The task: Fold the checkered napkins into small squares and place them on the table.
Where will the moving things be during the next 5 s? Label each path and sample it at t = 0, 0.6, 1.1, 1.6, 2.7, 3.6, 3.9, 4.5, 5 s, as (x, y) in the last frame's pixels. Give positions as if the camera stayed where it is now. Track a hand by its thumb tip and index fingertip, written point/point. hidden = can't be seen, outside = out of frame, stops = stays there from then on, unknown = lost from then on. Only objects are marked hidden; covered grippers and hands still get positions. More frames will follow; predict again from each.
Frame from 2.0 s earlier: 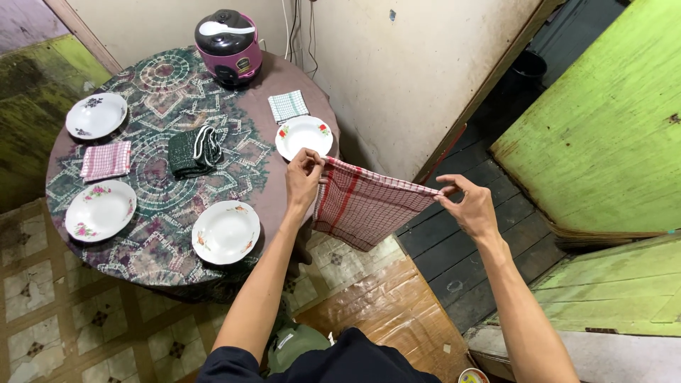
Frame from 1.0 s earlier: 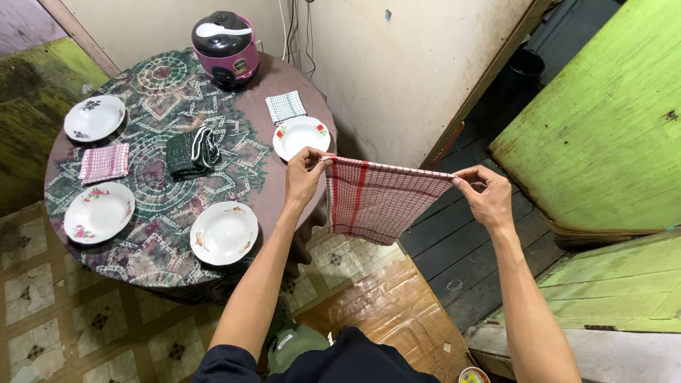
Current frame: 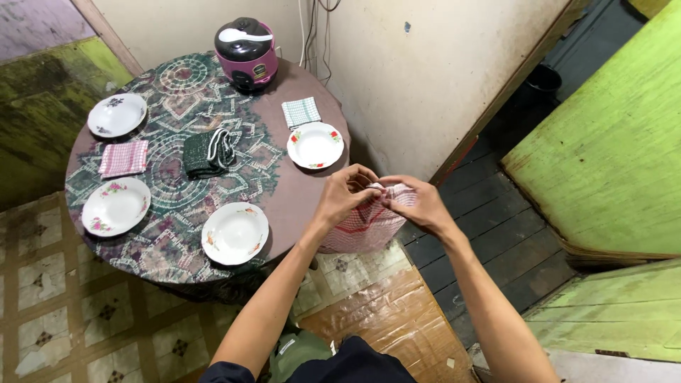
red and white checkered napkin: (366, 221) (355, 222) (403, 208) (398, 197) (272, 142) (314, 165) (329, 177) (332, 194) (321, 192)
left hand: (376, 191)/(375, 179) (354, 193)/(356, 182) (342, 208)/(342, 203) (298, 171)/(301, 165) (259, 123)/(264, 113) (304, 130)/(303, 112) (319, 145)/(318, 127) (289, 159)/(288, 154) (240, 166)/(237, 160)
right hand: (385, 202)/(383, 181) (372, 169)/(364, 169) (492, 145)/(490, 144) (535, 173)/(527, 181) (287, 124)/(288, 117) (317, 132)/(321, 134) (331, 145)/(335, 144) (384, 152)/(389, 155) (401, 172)/(394, 158)

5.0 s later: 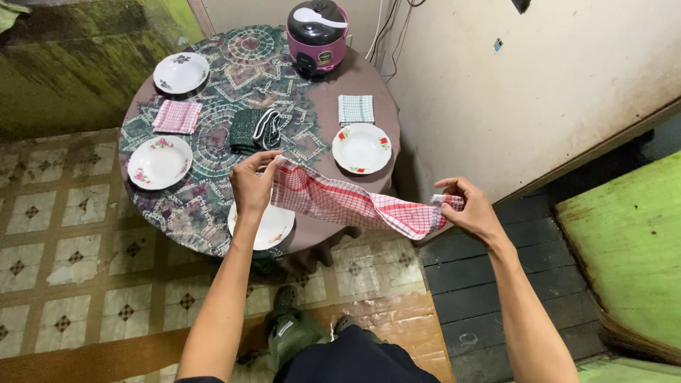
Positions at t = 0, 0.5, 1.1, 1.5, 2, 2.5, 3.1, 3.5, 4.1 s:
red and white checkered napkin: (353, 204) (355, 196) (349, 190) (333, 177) (312, 157) (287, 136) (287, 134) (284, 152) (282, 134)
left hand: (279, 159)/(278, 152) (231, 162)/(232, 157) (223, 157)/(223, 154) (207, 144)/(204, 141) (191, 126)/(188, 125) (177, 110)/(178, 109) (176, 98)/(179, 97) (174, 117)/(178, 124) (229, 116)/(233, 117)
right hand: (442, 204)/(439, 187) (484, 188)/(482, 183) (486, 184)/(486, 182) (468, 159)/(469, 159) (443, 154)/(444, 157) (424, 145)/(426, 146) (410, 128)/(412, 129) (414, 134)/(414, 138) (335, 127)/(341, 129)

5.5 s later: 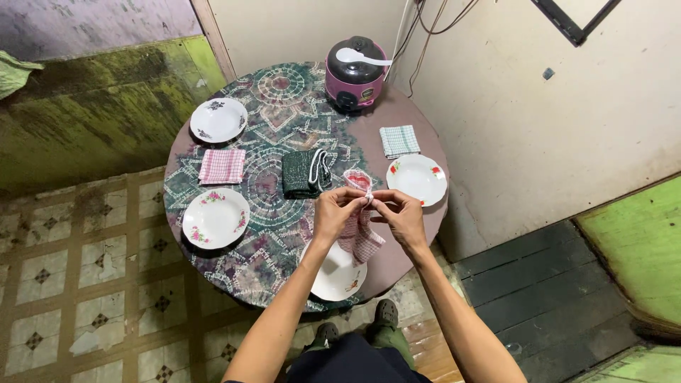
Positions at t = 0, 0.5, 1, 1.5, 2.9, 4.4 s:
red and white checkered napkin: (361, 221) (361, 238) (356, 245) (362, 211) (341, 213) (379, 226)
left hand: (364, 199)/(366, 193) (362, 199)/(366, 198) (369, 211)/(366, 204) (347, 183)/(357, 174) (285, 172)/(289, 166) (326, 207)/(325, 203)
right hand: (375, 201)/(371, 195) (373, 205)/(374, 190) (376, 207)/(378, 204) (407, 202)/(398, 196) (407, 214)/(409, 208) (436, 222)/(439, 223)

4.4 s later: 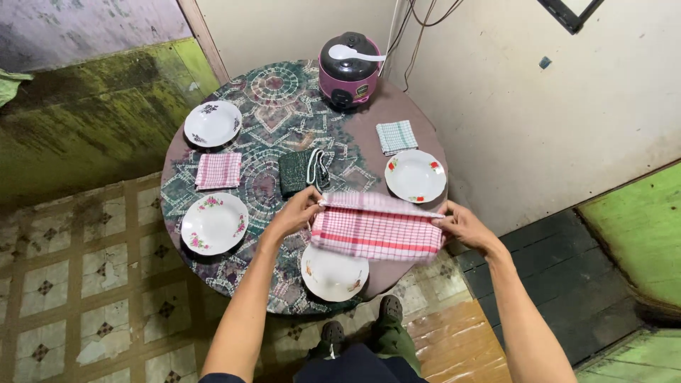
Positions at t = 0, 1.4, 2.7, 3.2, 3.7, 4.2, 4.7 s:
red and white checkered napkin: (378, 227) (383, 217) (417, 229) (415, 201) (425, 202) (417, 207) (427, 218)
left hand: (324, 209)/(322, 205) (331, 200)/(329, 195) (357, 229)/(353, 229) (360, 217)/(357, 214) (369, 201)/(365, 199) (419, 190)/(417, 183) (412, 231)/(394, 214)
right hand: (434, 220)/(438, 221) (449, 205)/(446, 200) (450, 172)/(441, 170) (461, 165)/(453, 165) (469, 152)/(462, 152) (436, 200)/(426, 182) (428, 179)/(425, 175)

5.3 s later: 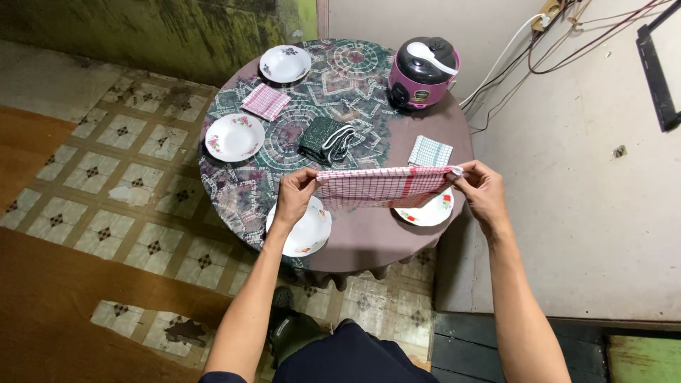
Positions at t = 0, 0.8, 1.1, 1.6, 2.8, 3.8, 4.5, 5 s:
red and white checkered napkin: (383, 186) (378, 191) (374, 193) (377, 171) (371, 242) (300, 185) (294, 226) (295, 224)
left hand: (325, 179)/(326, 178) (322, 177)/(320, 181) (320, 178)/(320, 180) (323, 177)/(322, 177) (330, 267)/(327, 265) (251, 206)/(251, 202) (247, 249)/(245, 245) (256, 211)/(254, 211)
right hand: (450, 173)/(452, 171) (442, 184)/(442, 184) (432, 183)/(434, 183) (433, 179)/(433, 176) (421, 248)/(422, 249) (350, 211)/(351, 208) (340, 257)/(347, 257) (337, 211)/(340, 211)

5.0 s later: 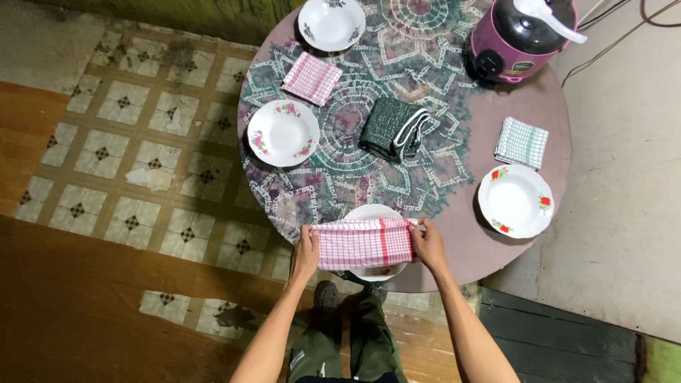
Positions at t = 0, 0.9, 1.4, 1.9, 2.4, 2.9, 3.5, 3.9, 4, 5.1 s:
red and white checkered napkin: (364, 244) (358, 237) (360, 235) (359, 244) (360, 242) (367, 235) (415, 246) (442, 244) (447, 242) (435, 236)
left hand: (318, 231)/(314, 228) (313, 217)/(308, 216) (319, 212)/(308, 198) (341, 221)/(341, 217) (341, 227)/(344, 214) (330, 224)/(329, 212) (371, 219)/(377, 200) (395, 218)/(406, 204) (392, 215)/(404, 206) (373, 201)/(377, 195)
right hand: (413, 227)/(414, 225) (405, 223)/(411, 224) (404, 221)/(418, 217) (383, 229)/(382, 218) (382, 237)/(382, 223) (423, 239)/(423, 231) (486, 257)/(478, 242) (524, 262)/(524, 240) (534, 264)/(541, 248) (518, 262)/(522, 249)

